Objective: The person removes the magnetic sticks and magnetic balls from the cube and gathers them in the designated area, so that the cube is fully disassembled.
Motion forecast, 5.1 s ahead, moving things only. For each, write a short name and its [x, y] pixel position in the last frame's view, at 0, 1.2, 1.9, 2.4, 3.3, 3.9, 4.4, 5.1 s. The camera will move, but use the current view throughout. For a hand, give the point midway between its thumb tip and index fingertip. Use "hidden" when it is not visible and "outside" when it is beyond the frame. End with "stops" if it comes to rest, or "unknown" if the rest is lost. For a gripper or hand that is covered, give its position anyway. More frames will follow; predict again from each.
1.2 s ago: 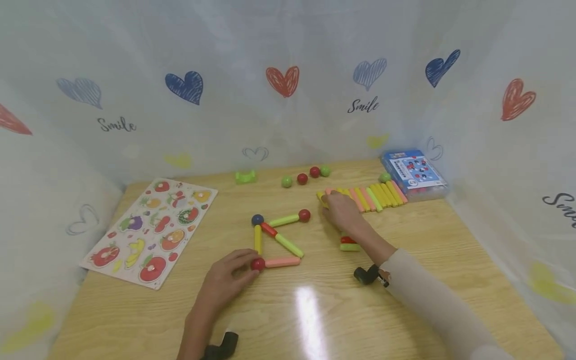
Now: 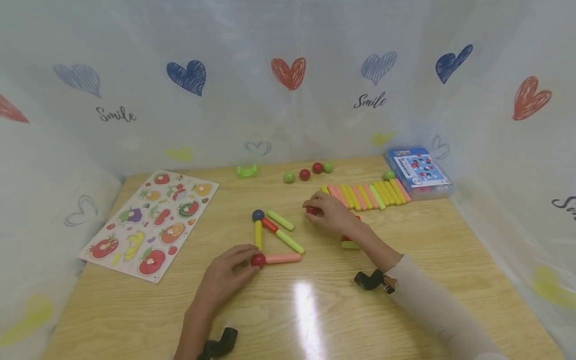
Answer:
red magnetic ball: [311, 211] [340, 162] [341, 172] stops
long light green magnetic stick: [281, 220] [281, 220] [281, 220] [304, 207] [325, 198] stops
long light green magnetic stick: [290, 241] [290, 241] [290, 241] [290, 241] [288, 240] [296, 232] [303, 246] [317, 195]
short red magnetic stick: [269, 225] [269, 225] [269, 225] [269, 225] [269, 225] [276, 224] [283, 229] [283, 229]
dark blue magnetic ball: [258, 215] [258, 215] [258, 215] [258, 215] [258, 215] [263, 216] [271, 218] [271, 218]
right hand: [303, 212] [337, 163] [286, 214] [303, 211] [293, 241] [295, 240] [303, 248] [316, 205]

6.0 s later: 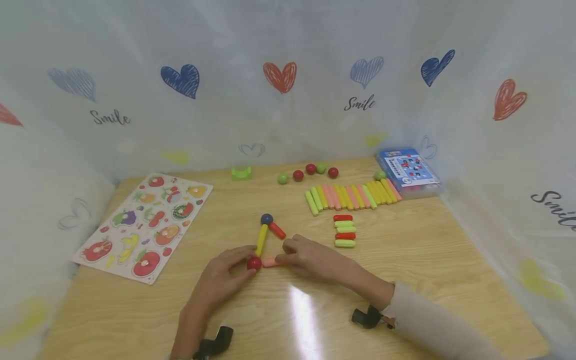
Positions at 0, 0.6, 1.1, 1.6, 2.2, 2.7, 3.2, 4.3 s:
long pink magnetic stick: [278, 262] [301, 233] [304, 202] stops
short red magnetic stick: [277, 231] [277, 231] [277, 231] [275, 226] [308, 251] [341, 249] hidden [349, 248]
dark blue magnetic ball: [266, 219] [266, 219] [266, 219] [266, 219] [266, 219] [266, 219] [289, 230] [297, 242]
long yellow magnetic stick: [261, 240] [261, 240] [261, 240] [261, 240] [261, 240] [261, 240] [274, 245] [278, 248]
right hand: [277, 267] [301, 238] [303, 210] [270, 228] [305, 256] [341, 254] [315, 246] [288, 246]

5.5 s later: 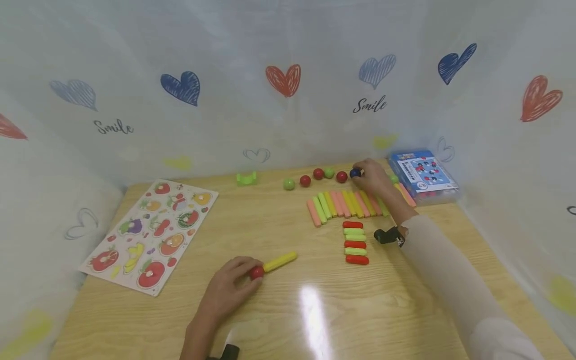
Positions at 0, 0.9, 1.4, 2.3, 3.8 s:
dark blue magnetic ball: [356, 174] [364, 187] stops
long yellow magnetic stick: [280, 262] [280, 262] [279, 269] [305, 212] hidden
red magnetic ball: [256, 272] [256, 273] [257, 272] [256, 272] [278, 220]
right hand: [353, 173] [295, 257] [289, 272] [306, 227] [274, 225]

